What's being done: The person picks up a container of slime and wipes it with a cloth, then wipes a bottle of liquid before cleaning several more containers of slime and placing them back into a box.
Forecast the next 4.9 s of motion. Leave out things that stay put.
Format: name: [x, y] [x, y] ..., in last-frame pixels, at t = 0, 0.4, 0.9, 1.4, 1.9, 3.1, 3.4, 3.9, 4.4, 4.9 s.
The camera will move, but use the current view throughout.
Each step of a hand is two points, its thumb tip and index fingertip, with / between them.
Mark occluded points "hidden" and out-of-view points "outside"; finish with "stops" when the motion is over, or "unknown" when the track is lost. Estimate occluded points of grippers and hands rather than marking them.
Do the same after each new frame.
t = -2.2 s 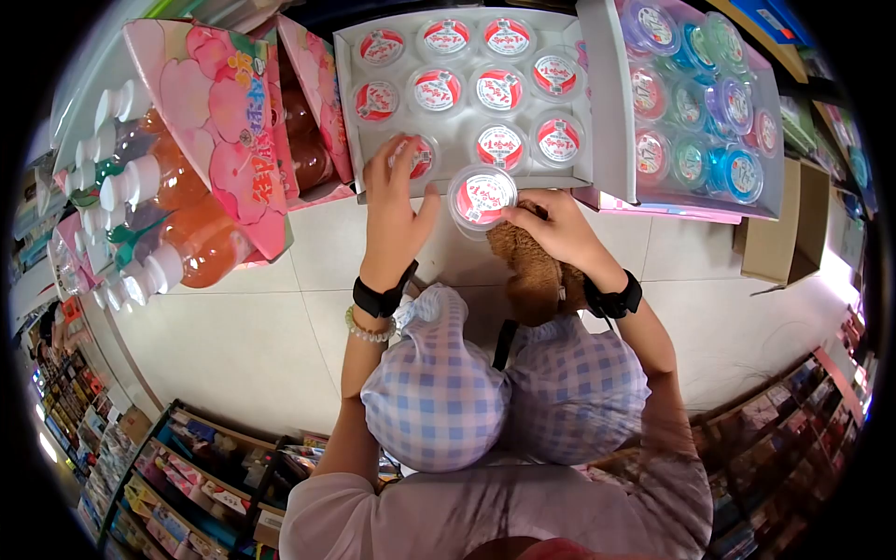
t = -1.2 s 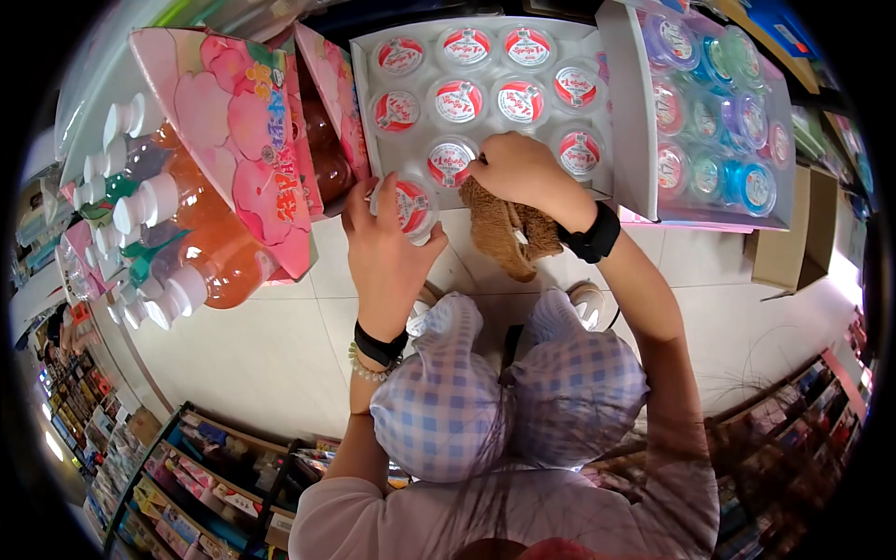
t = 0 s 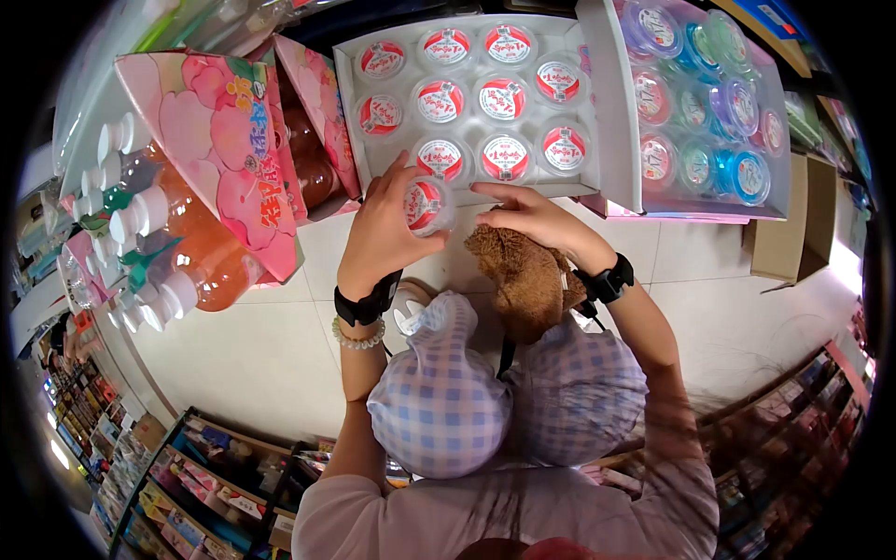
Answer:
brown cloth: [524, 279] [524, 273] [545, 278] [564, 274] [552, 303] [554, 254] [530, 231] [561, 272] [582, 226] [561, 218]
clear slime tub with red and white label: [423, 204] [423, 200] [426, 203] [428, 202] [474, 225] [518, 229] [491, 210] [515, 219] [437, 203] [437, 200]
left hand: [435, 225]/[421, 166] [437, 225]/[429, 168] [437, 226]/[430, 169] [440, 227]/[436, 170] [485, 259]/[485, 172] [545, 294]/[514, 180] [528, 265]/[477, 170] [527, 261]/[500, 176] [465, 221]/[415, 169] [455, 217]/[426, 170]
right hand: [484, 212]/[467, 189] [497, 217]/[487, 178] [528, 208]/[531, 169] [546, 211]/[550, 191] [511, 245]/[498, 211] [544, 236]/[564, 206] [523, 274]/[527, 218] [554, 230]/[549, 202] [512, 235]/[510, 217] [491, 196]/[497, 177]

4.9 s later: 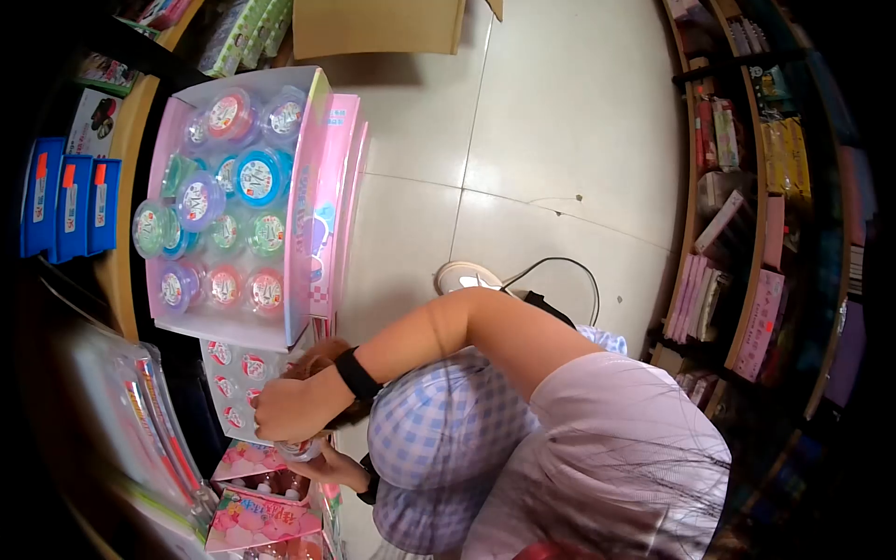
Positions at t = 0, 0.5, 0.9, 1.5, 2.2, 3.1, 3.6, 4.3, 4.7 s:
brown cloth: [322, 361] [318, 370] [316, 359] [287, 373] [293, 456] [350, 440] [351, 431] [348, 416] [352, 404]
left hand: [312, 434]/[280, 446] [311, 432]/[281, 442] [317, 425]/[284, 434] [321, 419]/[280, 428] [325, 437]/[273, 441] [300, 452]/[287, 457] [302, 439]/[285, 449] [309, 422]/[274, 438] [308, 425]/[275, 434]
right hand: [286, 434]/[278, 425] [303, 449]/[292, 437] [308, 442]/[297, 435] [290, 447]/[278, 442] [289, 459]/[281, 461] [322, 442]/[286, 432] [322, 436]/[292, 425] [322, 423]/[296, 423] [326, 412]/[299, 417]

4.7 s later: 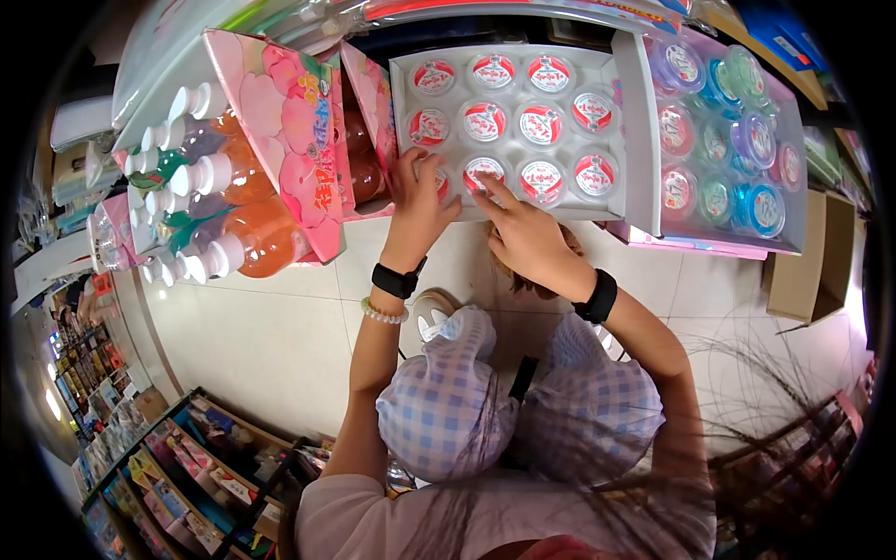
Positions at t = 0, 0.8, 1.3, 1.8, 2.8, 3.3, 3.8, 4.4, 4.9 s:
brown cloth: [529, 273] [545, 261] [563, 250] [566, 280] [591, 275] [568, 319] [578, 294] [582, 274] [585, 271]
clear slime tub with red and white label: [484, 176] [484, 176] [484, 176] [484, 176] [484, 176] [484, 176] [484, 176] [502, 181] [491, 184]
clear slime tub with red and white label: [594, 175] [594, 175] [594, 175] [594, 175] [603, 156] [580, 261] [587, 250] [578, 222] [567, 222]
left hand: [456, 196]/[443, 152] [448, 196]/[432, 166] [444, 209]/[439, 163] [467, 203]/[459, 149] [617, 182]/[591, 113] [569, 296]/[594, 222] [499, 201]/[493, 156] [500, 209]/[495, 162] [462, 203]/[462, 150]
right hand: [499, 231]/[482, 192] [503, 234]/[483, 194] [509, 228]/[489, 192] [561, 249]/[553, 221] [611, 255]/[617, 217] [584, 281]/[584, 232] [589, 257]/[585, 225] [584, 224]/[577, 207] [574, 224]/[569, 199]

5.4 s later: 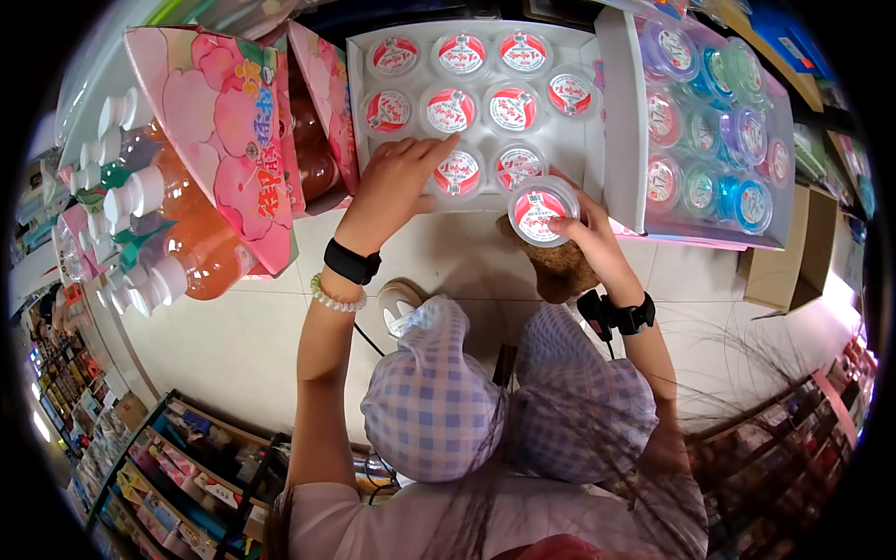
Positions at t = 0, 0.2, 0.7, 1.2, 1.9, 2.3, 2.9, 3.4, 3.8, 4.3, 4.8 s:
brown cloth: [560, 267] [561, 270] [566, 284] [572, 308] [569, 259] [525, 272] [515, 284] [537, 290] [571, 297] [567, 305] [572, 300]
clear slime tub with red and white label: [542, 213] [542, 216] [549, 228] [546, 244] [517, 259] [467, 286] [464, 300] [481, 272] [532, 264] [523, 278] [538, 260]
left hand: [429, 192]/[456, 135] [426, 186]/[468, 139] [430, 183]/[471, 137] [548, 296]/[537, 191] [532, 313]/[518, 202] [499, 334]/[450, 227] [493, 329]/[437, 241] [514, 298]/[452, 210] [224, 254]/[148, 290] [250, 241]/[138, 277] [229, 252]/[126, 270]
right hand: [548, 220]/[545, 175] [548, 222]/[545, 185] [552, 239]/[550, 198] [580, 232]/[550, 247] [567, 307]/[548, 224] [497, 262]/[504, 199] [496, 265]/[472, 234] [507, 284]/[486, 197] [566, 270]/[533, 205] [560, 287]/[524, 213] [574, 271]/[534, 201]

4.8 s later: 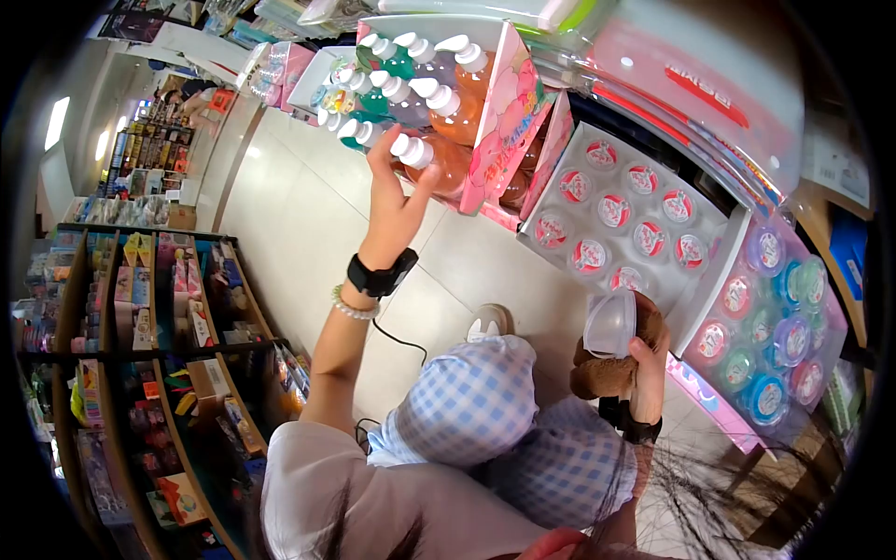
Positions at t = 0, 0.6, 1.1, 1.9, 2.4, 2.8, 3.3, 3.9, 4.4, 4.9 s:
brown cloth: [613, 365] [612, 365] [640, 371] hidden hidden hidden hidden [622, 337] [624, 380] [638, 422]
clear slime tub with red and white label: [610, 322] [617, 322] [658, 324] hidden hidden hidden hidden [656, 255] [633, 290] [671, 335]
orange pump bottle: [435, 162] [378, 146] [397, 159] [383, 157] [317, 170] [306, 201] [257, 302] [242, 300] [281, 267] [396, 161]
left hand: [450, 176]/[387, 120] [328, 137]/[318, 127] [371, 147]/[345, 135] [391, 156]/[329, 154] [280, 215]/[310, 173] [276, 236]/[289, 227] [244, 312]/[220, 316] [202, 302]/[184, 288] [278, 253]/[203, 217] [415, 174]/[351, 113]
right hand: [628, 338]/[628, 293] [635, 335]/[637, 290] [684, 339]/[673, 319] unknown

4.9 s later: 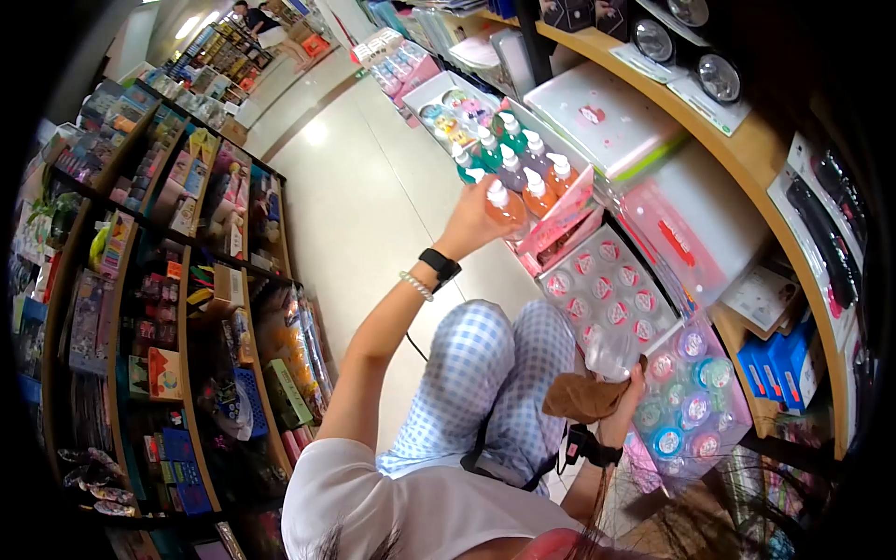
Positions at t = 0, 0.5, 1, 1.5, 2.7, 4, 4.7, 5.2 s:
brown cloth: [582, 398] [581, 394] [607, 350] [621, 336] [585, 371] [562, 391] [566, 399] [568, 400]
clear slime tub with red and white label: [612, 354] [617, 355] [603, 316] [591, 299] [577, 353] [587, 347] [587, 357] [581, 359]
left hand: [515, 223]/[497, 172] [521, 236]/[518, 192] [552, 295]/[577, 249] [580, 318]/[606, 274] [569, 365]/[597, 332] [560, 359]/[595, 320] [569, 365]/[609, 341] [567, 375]/[604, 344]
right hand: [638, 361]/[628, 342] [643, 365]/[630, 347] [610, 324]/[631, 310] [629, 324]/[647, 314] [590, 348]/[597, 347] [593, 364]/[588, 351] [600, 373]/[586, 366] [594, 372]/[584, 371]

